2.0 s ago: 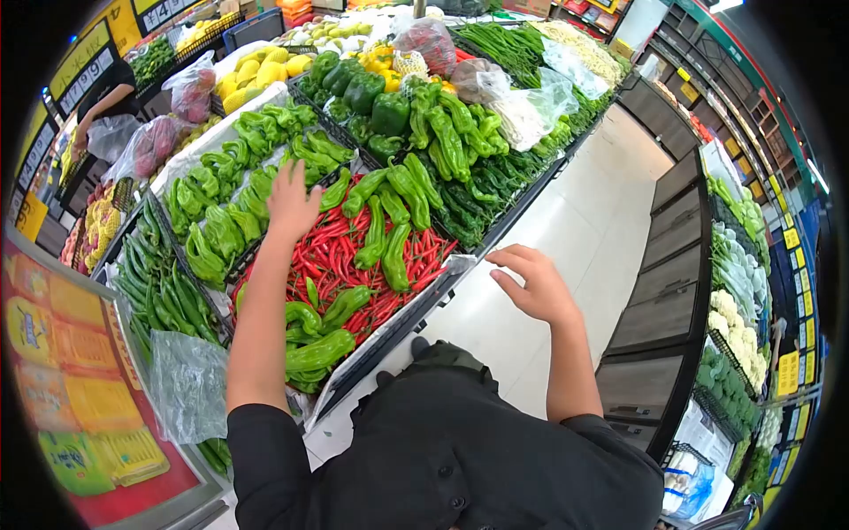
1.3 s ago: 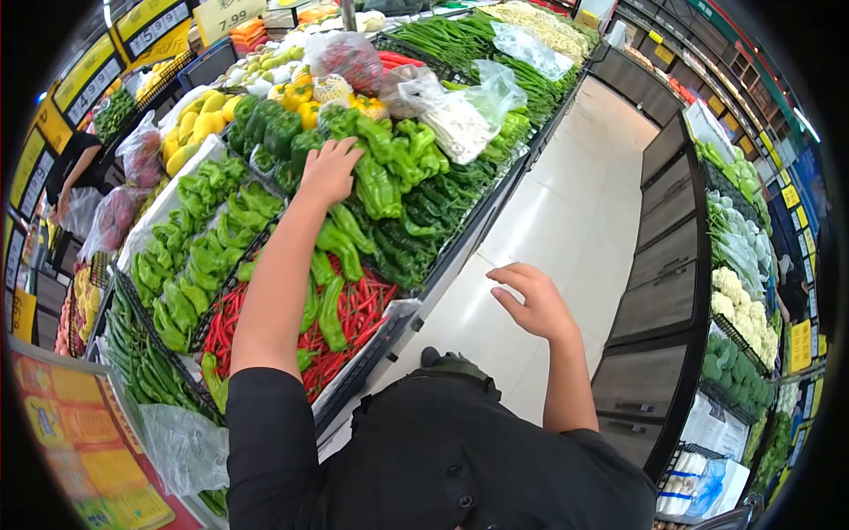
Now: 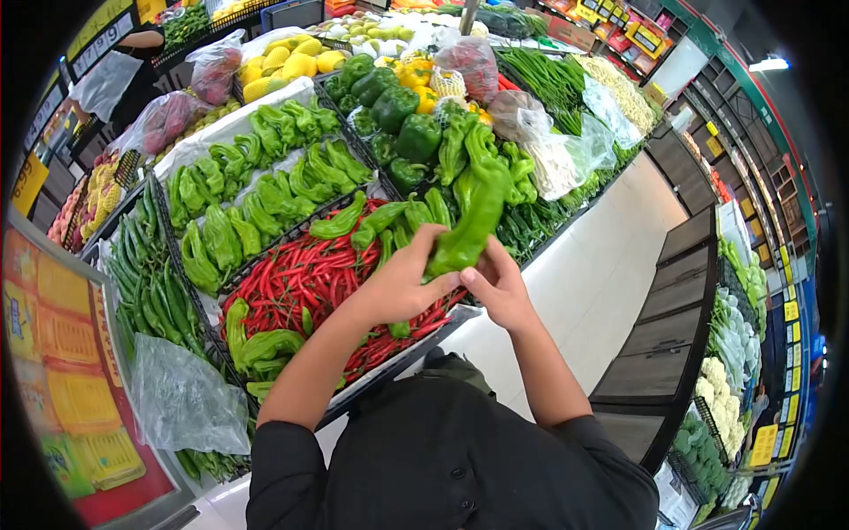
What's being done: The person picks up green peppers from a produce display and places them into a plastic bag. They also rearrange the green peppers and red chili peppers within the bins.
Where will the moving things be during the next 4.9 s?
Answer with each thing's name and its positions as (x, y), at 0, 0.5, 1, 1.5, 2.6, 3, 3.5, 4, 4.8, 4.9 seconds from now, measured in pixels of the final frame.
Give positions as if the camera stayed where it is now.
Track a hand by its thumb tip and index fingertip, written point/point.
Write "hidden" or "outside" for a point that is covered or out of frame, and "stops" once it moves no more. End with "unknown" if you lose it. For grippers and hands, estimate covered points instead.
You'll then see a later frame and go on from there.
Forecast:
long green pepper: (474, 219) (302, 151) (276, 174) (287, 170) stops
thick light green pepper: hidden hidden hidden (508, 175) (512, 173) (517, 151) (492, 128) (333, 153) (309, 158) (311, 156)
left hand: (456, 275)/(445, 233) (310, 177)/(309, 168) (279, 200)/(269, 178) (303, 203)/(300, 174) (310, 234)/(303, 208) (322, 246)/(317, 223) (355, 233)/(355, 200) (348, 177)/(325, 156) (305, 198)/(296, 173) (309, 197)/(304, 171)
right hand: (460, 270)/(463, 228) (313, 192)/(330, 165) (298, 203)/(304, 176) (341, 207)/(341, 176) (513, 188)/(527, 175) (526, 155)/(535, 139) (538, 122)/(519, 115) (383, 191)/(390, 147) (315, 179)/(330, 163) (320, 179)/(332, 159)

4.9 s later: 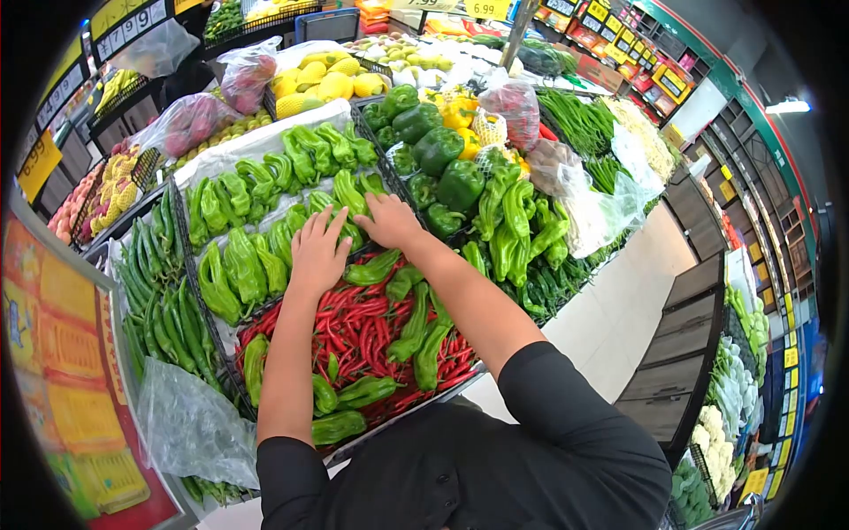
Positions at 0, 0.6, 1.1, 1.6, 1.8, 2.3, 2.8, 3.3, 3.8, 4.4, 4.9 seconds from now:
short green pepper: hidden hidden (525, 210) (410, 181) (378, 189) (387, 190) (391, 195) stops
green pepper with long stem: hidden (552, 235) (552, 235) (552, 235) (552, 235) (552, 235) (554, 234) (556, 232) (578, 212) (371, 247) (254, 194)
left hand: (346, 240)/(342, 210) (345, 247)/(343, 221) (351, 253)/(345, 226) (364, 232)/(360, 202) (363, 234)/(362, 205) (359, 240)/(362, 211) (356, 271)/(353, 238) (381, 326)/(382, 298) (380, 346)/(382, 320) (381, 287)/(363, 258) (267, 210)/(238, 198)
right hand: (356, 219)/(370, 198) (477, 204)/(496, 169) (516, 222)/(534, 206) (426, 210)/(437, 178) (389, 204)/(395, 179) (394, 206)/(403, 196) (513, 191)/(518, 172) (542, 241)/(550, 224) (558, 225)/(566, 203) (384, 313)/(371, 266) (419, 330)/(408, 291)

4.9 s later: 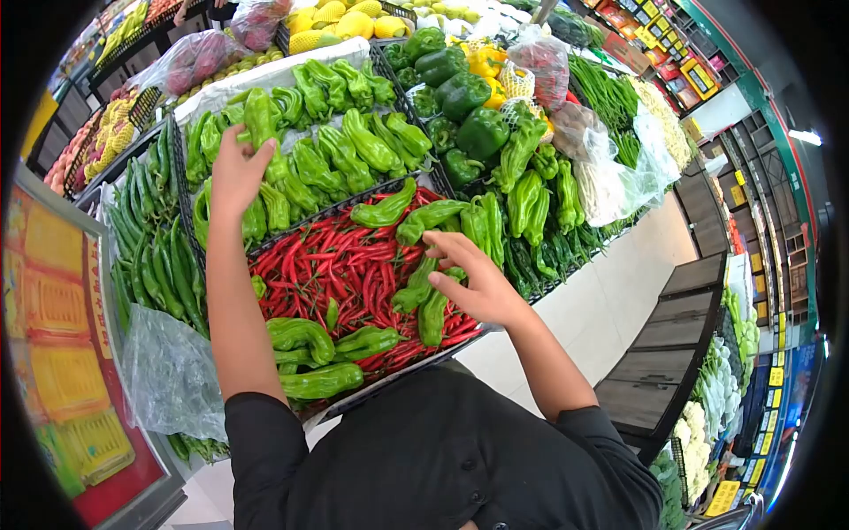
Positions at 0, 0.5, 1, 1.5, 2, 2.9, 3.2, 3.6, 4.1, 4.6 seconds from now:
green pepper with long stem: (260, 122) (266, 90) (278, 100) stops
long wrinkled green pepper: (517, 155) (517, 155) (517, 155) (517, 155) (523, 151) (558, 235) (513, 280) (424, 217) (236, 91) (254, 102)
left hand: (273, 140)/(242, 128) (279, 91)/(256, 84) (282, 95)/(264, 86) (428, 77)/(428, 60) (524, 194)/(528, 176) (565, 227)/(560, 230) (517, 331)/(517, 277) (428, 293)/(419, 253) (243, 106)/(234, 104) (253, 116)/(237, 114)
right hand: (434, 278)/(425, 235) (451, 295)/(438, 256) (474, 287)/(461, 259) (508, 303)/(498, 278) (538, 332)/(532, 308) (550, 323)/(607, 273) (491, 330)/(504, 288) (420, 333)/(439, 271) (416, 317)/(422, 259) (416, 307)/(412, 258)

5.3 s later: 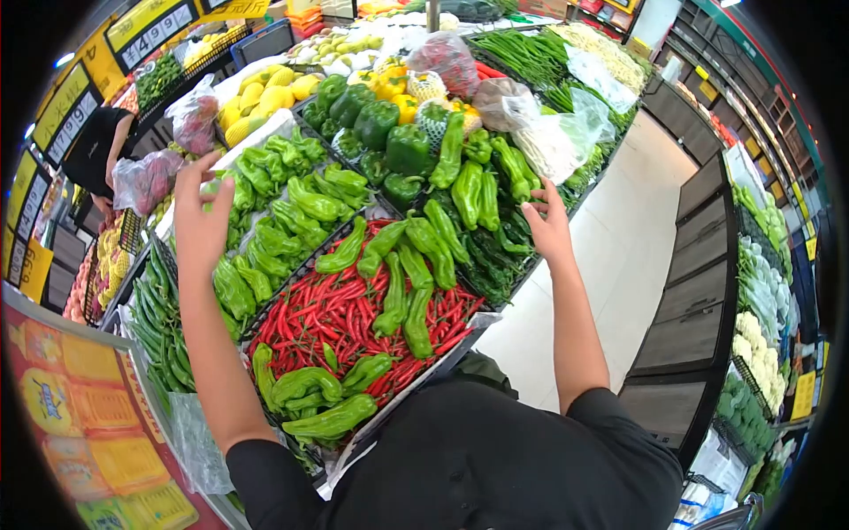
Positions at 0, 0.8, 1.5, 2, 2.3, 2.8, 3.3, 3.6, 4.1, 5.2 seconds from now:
curved green pepper: (511, 168) (512, 163) (519, 172) (255, 253) (152, 211) (188, 217) (192, 221) (192, 222) hidden hidden
smooth light green pepper: (527, 170) (527, 170) (527, 170) (527, 170) (527, 170) (527, 170) (527, 170) (527, 170) (527, 170) (554, 179)
left hand: (226, 182)/(215, 158) (425, 325)/(420, 306) (486, 271)/(475, 243) (265, 291)/(258, 274) (165, 228)/(164, 234) (197, 225)/(187, 234) (206, 234)/(189, 235) (188, 240)/(182, 236) (261, 363)/(258, 330) (491, 286)/(488, 266)
right hand: (522, 206)/(542, 178) (514, 189)/(527, 174) (543, 206)/(534, 185) (367, 333)/(351, 293) (347, 349)/(333, 314) (358, 337)/(346, 311) (361, 351)/(348, 325) (455, 280)/(450, 247) (547, 198)/(562, 181) (583, 167)/(578, 154)

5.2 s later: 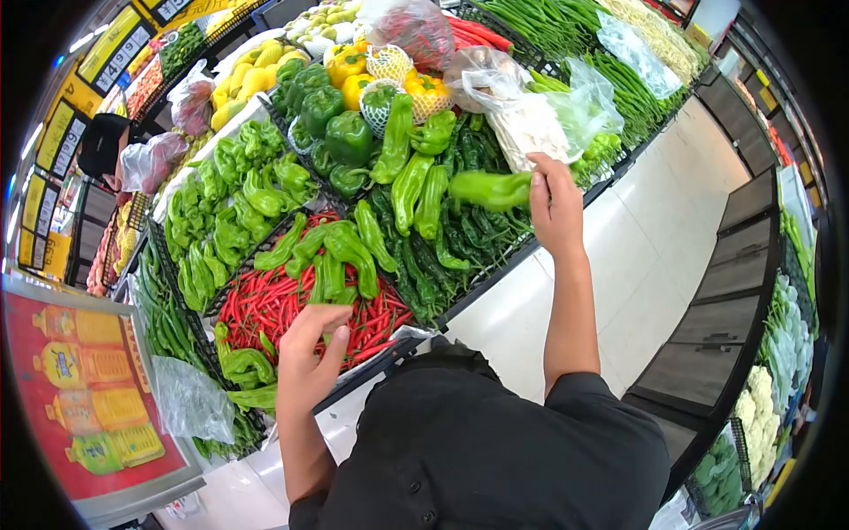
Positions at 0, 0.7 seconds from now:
smooth light green pepper: (492, 189) (430, 290)
left hand: (346, 331)/(344, 309) (430, 327)/(416, 298)
right hand: (537, 175)/(530, 156) (427, 241)/(411, 224)

